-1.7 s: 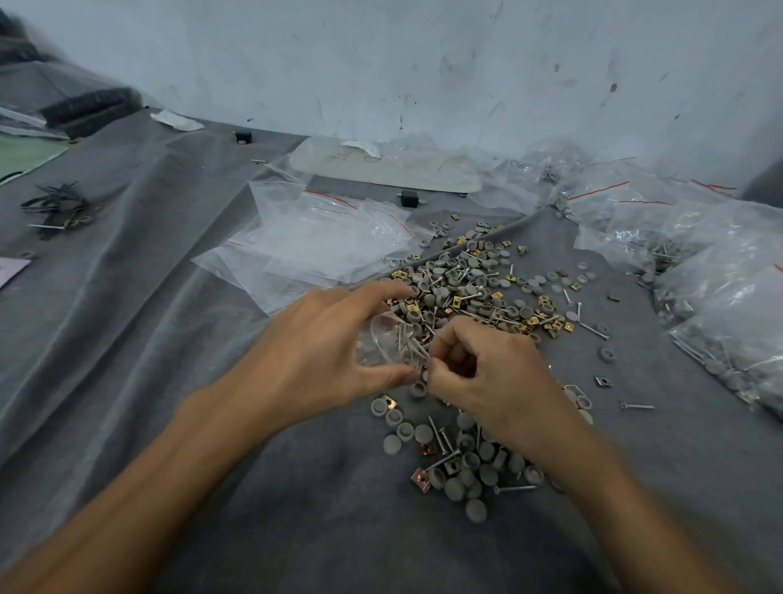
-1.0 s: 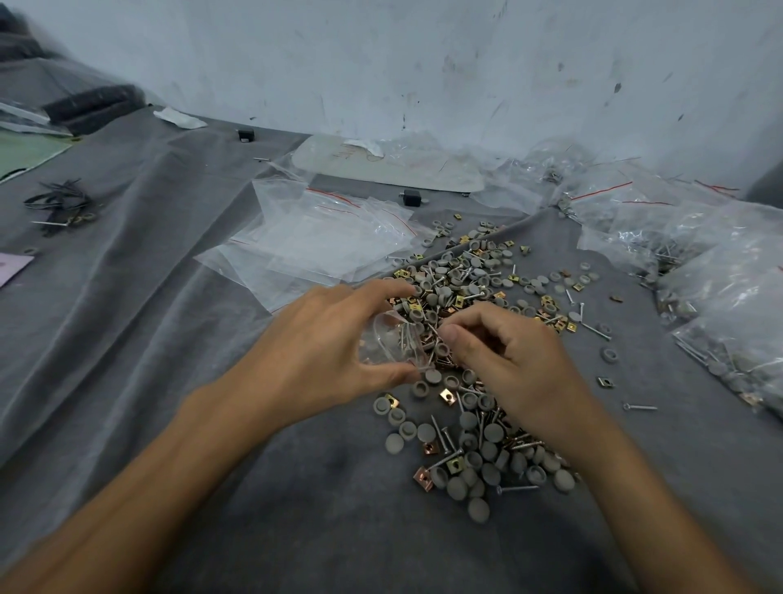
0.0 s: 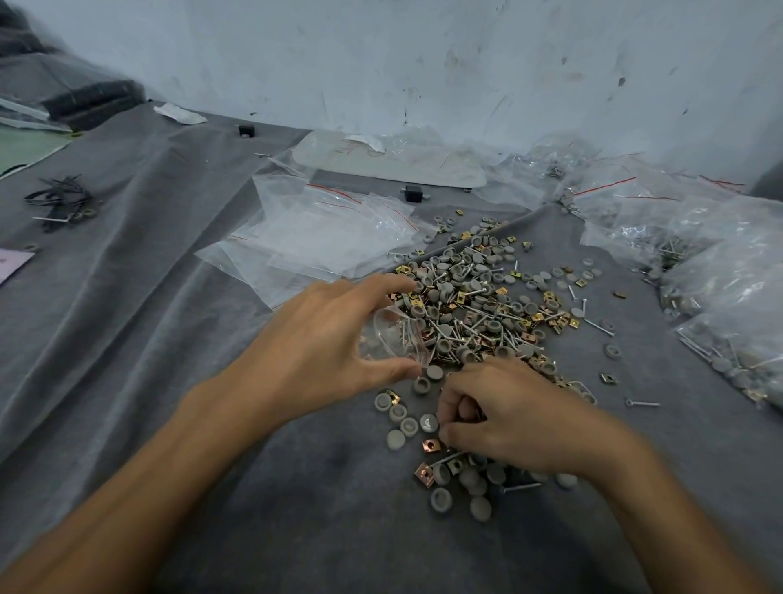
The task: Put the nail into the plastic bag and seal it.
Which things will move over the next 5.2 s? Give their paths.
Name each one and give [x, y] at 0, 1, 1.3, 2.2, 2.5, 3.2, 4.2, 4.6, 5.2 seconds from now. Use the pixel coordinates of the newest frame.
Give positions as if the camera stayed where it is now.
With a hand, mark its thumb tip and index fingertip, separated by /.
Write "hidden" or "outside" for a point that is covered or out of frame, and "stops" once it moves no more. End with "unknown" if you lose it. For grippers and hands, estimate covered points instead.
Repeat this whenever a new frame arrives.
clear zip bag with red strip: [391, 337] [383, 325] [359, 321] [432, 344] [435, 332] [426, 354] [400, 296] [447, 311] outside
left hand: [426, 370]/[418, 279] [398, 353]/[399, 275] [386, 327]/[355, 286] [402, 270]/[397, 269] [414, 295]/[408, 293] [426, 307]/[428, 305] [351, 238]/[353, 248] [338, 243]/[340, 245] [326, 275]/[330, 256]
right hand: [436, 430]/[447, 425] [423, 334]/[413, 328] [422, 331]/[399, 306] [432, 298]/[436, 310] [436, 331]/[455, 343] [434, 309]/[438, 315] [540, 274]/[542, 274] [463, 290]/[455, 302] outside

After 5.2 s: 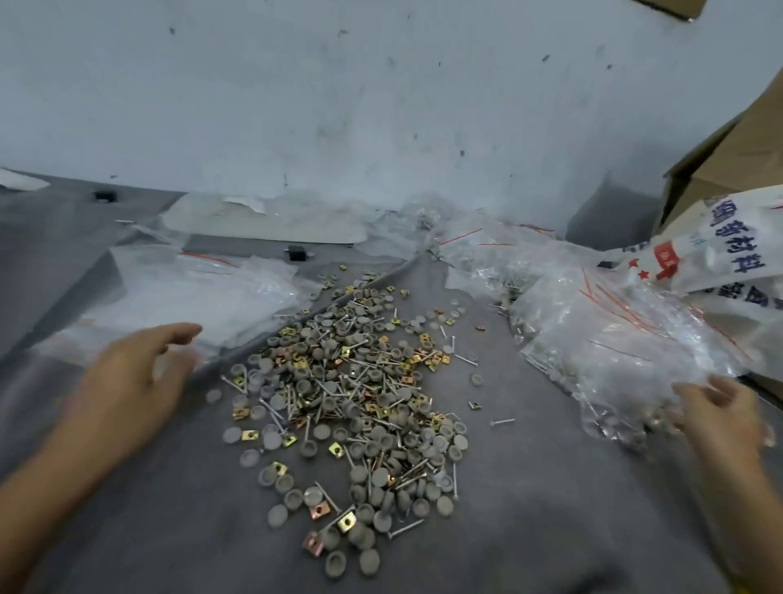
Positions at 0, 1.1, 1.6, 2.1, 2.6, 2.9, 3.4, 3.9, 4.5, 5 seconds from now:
clear zip bag with red strip: hidden [135, 350] [199, 359] [240, 401] [284, 434] [280, 444] [282, 459] [283, 455] [285, 458] [267, 447]
left hand: [195, 352]/[199, 332] [160, 318]/[162, 327] [123, 310]/[154, 309] [175, 334]/[177, 346] [322, 495]/[311, 341] [325, 492]/[323, 369] [317, 519]/[314, 379] [305, 513]/[317, 362] [312, 550]/[324, 388] [303, 515]/[305, 404]
right hand: [673, 387]/[705, 375] [323, 411]/[310, 407] [306, 377]/[277, 366] [324, 387]/[311, 395] [298, 419]/[308, 428] [296, 447]/[316, 443] [309, 447]/[271, 427] [301, 458]/[277, 454] [253, 478]/[250, 459] [300, 432]/[280, 424]

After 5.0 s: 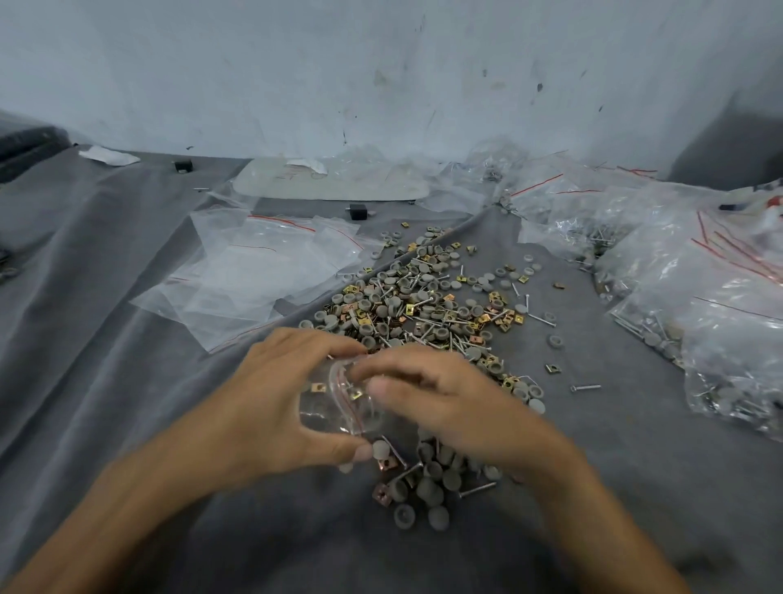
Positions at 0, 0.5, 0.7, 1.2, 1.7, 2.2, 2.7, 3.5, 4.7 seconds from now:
clear zip bag with red strip: [338, 398] [333, 386] [336, 384] [328, 380] [330, 380] [334, 384] [335, 387] [328, 370] [324, 367]
round grey cap: hidden hidden hidden [449, 341] [456, 324] [449, 325] [355, 376] hidden hidden
left hand: [376, 467]/[374, 358] [367, 449]/[367, 341] [368, 448]/[368, 342] [364, 439]/[360, 335] [362, 437]/[363, 336] [367, 437]/[363, 337] [373, 435]/[367, 338] [363, 423]/[354, 326] [354, 418]/[350, 321]
right hand: [370, 385]/[350, 376] [434, 413]/[439, 358] [431, 383]/[432, 352] [441, 345]/[442, 337] [443, 337]/[449, 327] [448, 328]/[444, 326] [356, 383]/[345, 365] [392, 388]/[379, 385] [356, 449]/[348, 422]

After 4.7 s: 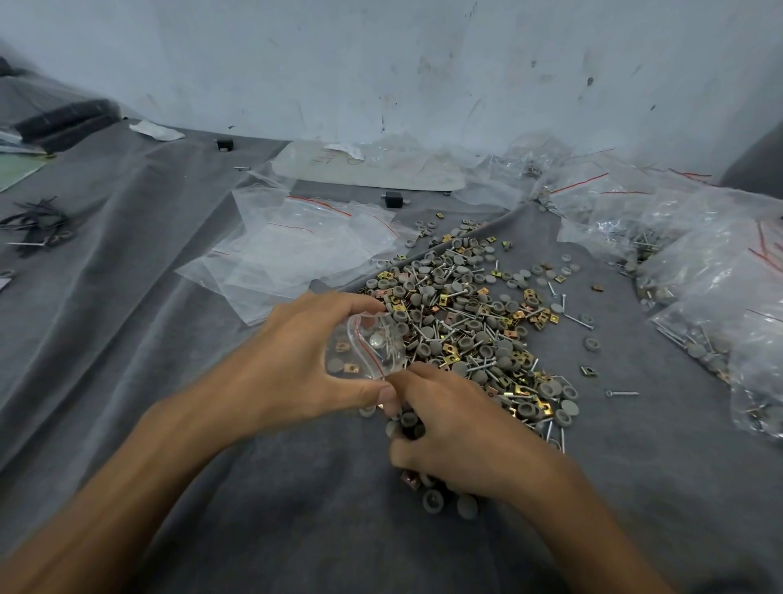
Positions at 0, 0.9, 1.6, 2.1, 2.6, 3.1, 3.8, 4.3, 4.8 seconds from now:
square copper clip: [410, 479] [410, 479] [410, 479] [410, 479] [410, 479] [410, 479] [410, 479] [410, 478] [435, 403]
left hand: [395, 398]/[392, 304] [398, 400]/[393, 304] [412, 410]/[405, 316] [407, 407]/[403, 314] [405, 404]/[396, 309] [399, 399]/[392, 307] [404, 400]/[398, 310] stops
right hand: [388, 431]/[381, 404] [450, 367]/[449, 355] [412, 350]/[415, 289] [410, 330]/[424, 318] [445, 319]/[449, 352] [416, 391]/[418, 378] [403, 351]/[393, 343] [404, 495]/[403, 466] [403, 427]/[409, 416]

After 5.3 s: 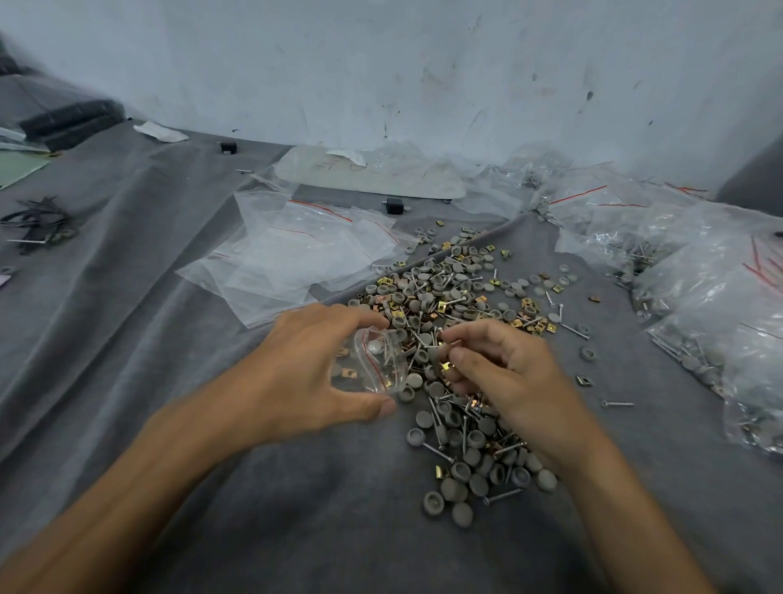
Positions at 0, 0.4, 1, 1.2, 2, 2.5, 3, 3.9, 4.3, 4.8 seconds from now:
right hand: [454, 353]/[442, 339] [441, 341]/[435, 330] [424, 347]/[417, 325] [423, 372]/[422, 369] [426, 347]/[412, 346] [526, 311]/[518, 301] [490, 379]/[505, 388] [444, 351]/[441, 357] [401, 378]/[392, 378] [448, 359]/[447, 352]

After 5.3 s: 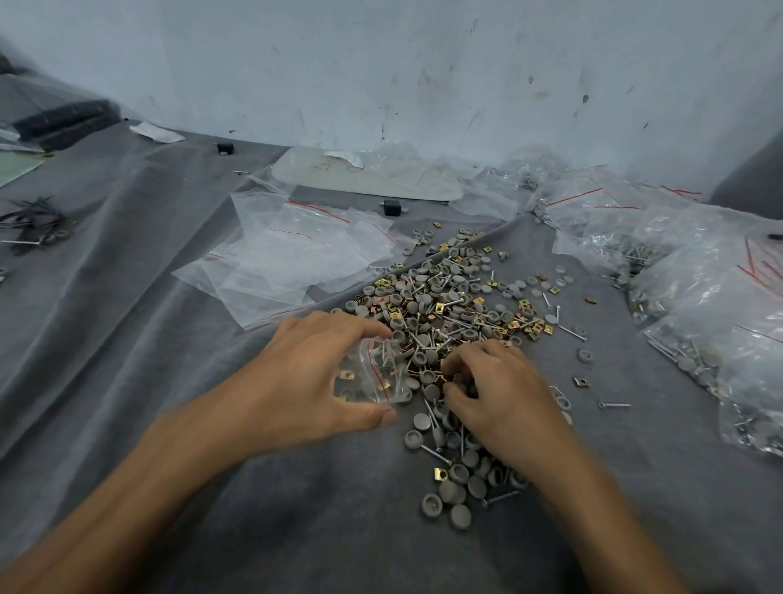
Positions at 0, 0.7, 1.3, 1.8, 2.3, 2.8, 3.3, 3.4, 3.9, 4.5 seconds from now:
clear zip bag with red strip: [373, 371] [274, 301] [302, 323] [379, 339] [228, 263] [239, 268] [271, 301] [296, 321] [360, 331] [380, 346]
left hand: [403, 415]/[402, 325] [273, 243]/[284, 243] [341, 306]/[326, 256] [412, 389]/[403, 298] [192, 197]/[213, 201] [217, 206]/[226, 207] [310, 273]/[294, 221] [337, 297]/[322, 236] [399, 355]/[386, 279] [409, 398]/[404, 297]
right hand: [442, 376]/[442, 363] [457, 342]/[451, 343] [452, 336]/[441, 330] [438, 345]/[425, 324] [455, 339]/[443, 328] [450, 351]/[439, 349] [425, 402]/[430, 410] [425, 403]/[437, 409] [423, 408]/[438, 411] [426, 408]/[443, 412]

